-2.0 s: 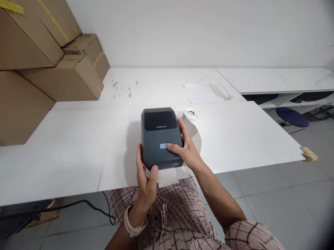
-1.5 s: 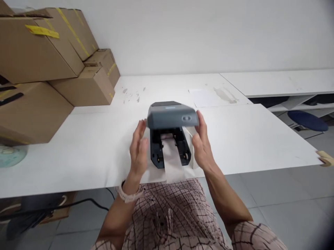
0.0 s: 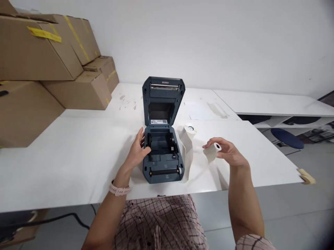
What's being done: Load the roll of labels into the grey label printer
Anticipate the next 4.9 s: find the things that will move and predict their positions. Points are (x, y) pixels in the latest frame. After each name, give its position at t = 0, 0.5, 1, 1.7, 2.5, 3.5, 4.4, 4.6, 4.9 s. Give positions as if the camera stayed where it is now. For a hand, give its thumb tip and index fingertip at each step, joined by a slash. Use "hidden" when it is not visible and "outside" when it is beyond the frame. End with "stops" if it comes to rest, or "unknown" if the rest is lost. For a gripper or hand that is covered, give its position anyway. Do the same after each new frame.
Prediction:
grey label printer: (162, 139) (161, 138) (162, 139) (164, 136) (163, 135) (165, 136) (164, 151) stops
small narrow paper roll: (213, 150) (202, 150) stops
wide white label roll: (189, 133) (189, 133) (177, 138) (161, 146) stops
left hand: (151, 146)/(143, 127) (151, 145)/(142, 126) (152, 146)/(145, 126) (151, 147)/(145, 126) (150, 146)/(149, 129) (153, 176)/(132, 161) (151, 162)/(148, 148) (151, 163)/(146, 149) (150, 176)/(137, 162)
right hand: (214, 153)/(208, 142) (203, 142)/(200, 125) unknown

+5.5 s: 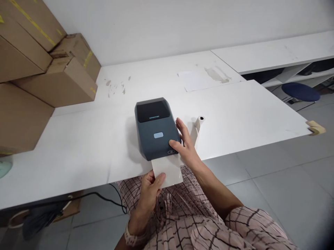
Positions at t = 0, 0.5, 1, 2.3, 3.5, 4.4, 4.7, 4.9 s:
grey label printer: (157, 130) (156, 129) (156, 129) (153, 116) (156, 117) (155, 116) stops
small narrow paper roll: (200, 122) (200, 122) (200, 122) hidden hidden (201, 119) (175, 113) (155, 123)
wide white label roll: (154, 123) (154, 123) (154, 123) (154, 123) (174, 109) (179, 110) stops
left hand: (167, 172)/(168, 171) (164, 169)/(167, 172) (153, 168)/(156, 171) (145, 127)/(132, 110) (143, 130)/(144, 120) stops
right hand: (169, 138)/(177, 117) (157, 131)/(170, 101) (157, 131)/(171, 101) (146, 71)/(170, 31) (176, 114)/(167, 78) (199, 121)/(192, 118) (171, 122)/(161, 113) (148, 129)/(144, 124)

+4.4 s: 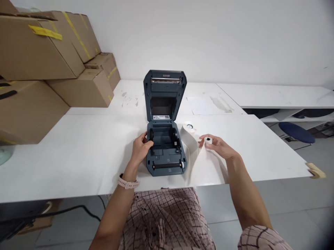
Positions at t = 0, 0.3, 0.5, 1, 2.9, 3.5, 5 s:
grey label printer: (165, 132) (165, 131) (167, 131) (166, 129) (165, 144) (165, 146) (167, 144)
small narrow paper roll: (208, 143) (187, 135) (164, 139) (161, 144) hidden hidden hidden
left hand: (151, 143)/(152, 133) (151, 143)/(152, 133) (152, 143)/(153, 134) (155, 143)/(149, 132) (142, 132)/(139, 124) (160, 153)/(151, 137) (155, 168)/(143, 147)
right hand: (207, 145)/(200, 141) (186, 143)/(176, 132) (157, 144)/(154, 138) (164, 167)/(157, 157) (183, 140)/(176, 123) (179, 154)/(185, 137) (185, 166)/(192, 142)

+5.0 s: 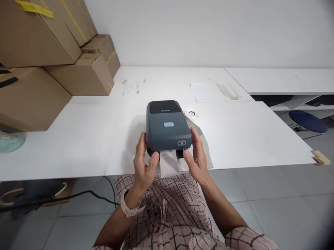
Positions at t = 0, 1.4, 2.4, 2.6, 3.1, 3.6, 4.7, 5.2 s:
grey label printer: (167, 128) (166, 119) (166, 119) (166, 119) (165, 115) (163, 115) (163, 118) (167, 130)
wide white label roll: (191, 117) (191, 117) (190, 117) (190, 116) (164, 120) (163, 126) stops
left hand: (155, 152)/(143, 132) (154, 130)/(149, 110) (154, 130)/(149, 110) (154, 130)/(148, 111) (154, 131)/(148, 111) (153, 130)/(150, 110) (163, 153)/(143, 137) (143, 152)/(134, 138)
right hand: (184, 150)/(192, 127) (204, 134)/(194, 126) (192, 124)/(185, 111) (188, 118)/(186, 109) (159, 132)/(155, 118) (162, 151)/(154, 135) (196, 66)/(188, 63) (188, 118)/(176, 110)

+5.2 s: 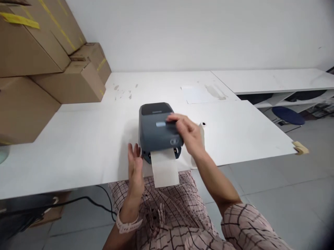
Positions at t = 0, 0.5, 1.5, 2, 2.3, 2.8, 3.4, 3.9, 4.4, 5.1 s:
grey label printer: (160, 131) (160, 133) (160, 134) (160, 132) (161, 134) (161, 130) (158, 119) (159, 120) (160, 122) (157, 123)
wide white label roll: (157, 128) (157, 128) (157, 128) (157, 128) (157, 128) (157, 128) (157, 128) (157, 128) (186, 114) (187, 118)
left hand: (138, 155)/(128, 142) (151, 147)/(145, 135) (164, 167)/(161, 176) (156, 159)/(139, 142) (159, 160)/(139, 142) (141, 147)/(136, 129) (148, 133)/(142, 121) stops
right hand: (178, 119)/(168, 112) (172, 141)/(177, 125) (173, 141)/(179, 124) (158, 148)/(154, 137) (173, 156)/(181, 137) (182, 148)/(185, 126) (159, 82)/(172, 57) (151, 136)/(146, 121) (184, 122)/(176, 98) (202, 130)/(198, 126)

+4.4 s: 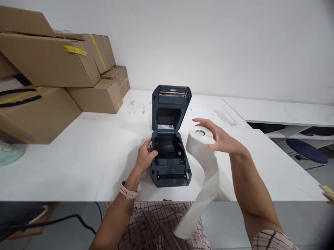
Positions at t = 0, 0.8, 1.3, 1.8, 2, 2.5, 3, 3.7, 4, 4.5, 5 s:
grey label printer: (170, 142) (168, 142) (169, 140) (169, 138) (169, 137) (169, 137) (170, 137) (172, 143) (174, 158) (171, 154) (171, 158)
small narrow paper roll: (213, 153) (212, 153) (168, 144) (167, 152) (167, 152) (167, 152) (167, 152) (167, 152) hidden hidden hidden
left hand: (155, 152)/(154, 138) (155, 152)/(154, 137) (156, 151)/(154, 137) (158, 152)/(154, 138) (160, 151)/(155, 136) (162, 150)/(154, 134) (164, 150)/(155, 134) (180, 200)/(183, 193) (146, 201)/(149, 205) (166, 166)/(158, 150) (177, 196)/(171, 208)
right hand: (197, 147)/(191, 122) (214, 157)/(209, 150) (167, 148)/(163, 143) (174, 172)/(162, 168) (181, 178)/(164, 173) (178, 188)/(164, 178) (175, 208)/(166, 184) (197, 79)/(179, 88) (187, 159)/(185, 149) (181, 164)/(185, 147) unknown

